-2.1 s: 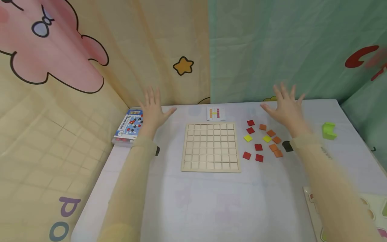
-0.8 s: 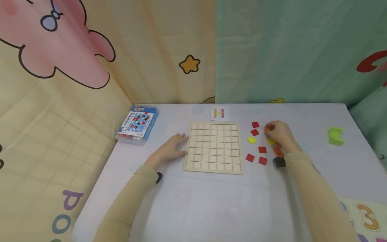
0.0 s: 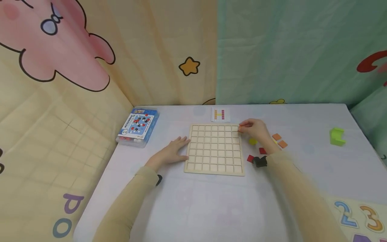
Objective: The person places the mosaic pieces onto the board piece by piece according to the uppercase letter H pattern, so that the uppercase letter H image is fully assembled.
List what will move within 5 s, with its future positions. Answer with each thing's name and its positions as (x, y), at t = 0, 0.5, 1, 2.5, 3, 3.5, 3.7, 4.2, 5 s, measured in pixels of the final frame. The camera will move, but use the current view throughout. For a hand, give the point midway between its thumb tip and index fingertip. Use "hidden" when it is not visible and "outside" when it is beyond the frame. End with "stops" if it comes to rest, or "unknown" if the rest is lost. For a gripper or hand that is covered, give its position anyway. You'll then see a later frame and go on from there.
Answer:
orange square tile: (241, 128) (205, 132) (201, 133) stops
orange square tile: (282, 144) (282, 144) (282, 144) (282, 144) (281, 144) (277, 138) (256, 135) (205, 135) (200, 139)
right hand: (239, 128) (203, 131) (199, 132) (284, 139) (282, 145) (277, 139) (255, 135) (204, 135) (199, 139)

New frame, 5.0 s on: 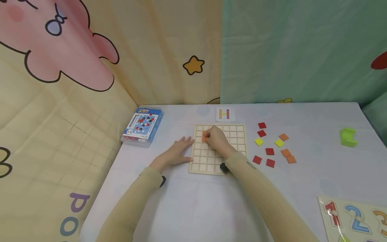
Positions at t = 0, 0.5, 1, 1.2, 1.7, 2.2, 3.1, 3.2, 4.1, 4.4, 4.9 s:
orange square tile: (286, 153) (286, 153) (286, 153) (286, 153) (286, 153) (284, 151) (249, 144) (235, 144) (204, 146) stops
right hand: (204, 139) (205, 140) (247, 134) (272, 138) (286, 149) (283, 151) (248, 142) (235, 142) (203, 145) (205, 145) (255, 145)

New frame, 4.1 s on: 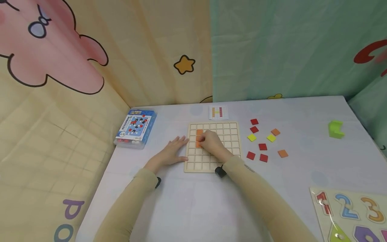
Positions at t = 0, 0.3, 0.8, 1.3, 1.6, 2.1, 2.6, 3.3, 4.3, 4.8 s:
orange square tile: (283, 153) (283, 153) (283, 153) (283, 153) (283, 153) (282, 153) (283, 153) (220, 147) (198, 151) (198, 151)
right hand: (197, 144) (199, 143) (248, 141) (282, 149) (283, 153) (282, 152) (282, 155) (219, 149) (198, 151) (221, 136)

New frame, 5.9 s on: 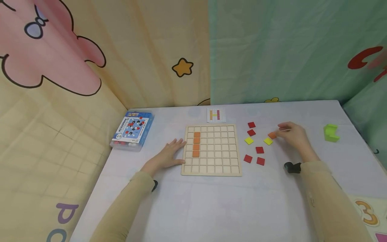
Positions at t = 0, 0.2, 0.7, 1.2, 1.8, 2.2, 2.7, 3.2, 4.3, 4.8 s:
orange square tile: (272, 135) (272, 135) (272, 136) (269, 135) (209, 154) (196, 159) stops
right hand: (276, 129) (273, 131) (271, 134) (268, 134) (207, 153) (193, 159) (194, 161) (198, 158) (269, 139) (268, 141)

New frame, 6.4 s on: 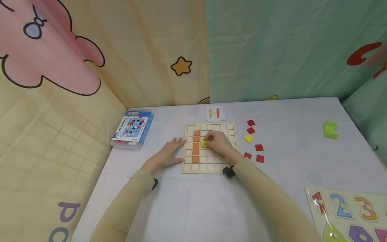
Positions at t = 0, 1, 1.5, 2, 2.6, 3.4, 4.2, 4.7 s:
yellow square tile: (249, 138) (249, 138) (249, 138) (249, 138) (248, 138) (244, 139) (211, 144) (210, 145)
right hand: (203, 143) (202, 145) (227, 134) (248, 136) (248, 138) (244, 138) (209, 143) (208, 144)

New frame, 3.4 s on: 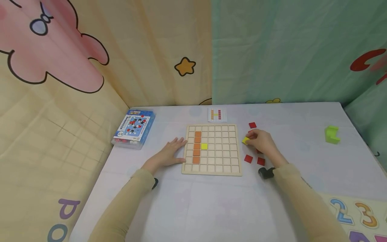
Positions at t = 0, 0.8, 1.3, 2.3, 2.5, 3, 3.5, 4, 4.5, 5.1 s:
yellow square tile: (246, 141) (212, 145) stops
red square tile: (252, 132) (252, 132) (252, 132) (252, 132) (252, 132) (252, 132) (251, 132) (251, 132) (230, 128) (218, 133)
right hand: (245, 140) (211, 144) (210, 145) (238, 128) (249, 126) (254, 127) (251, 132) (251, 133) (230, 128) (217, 133)

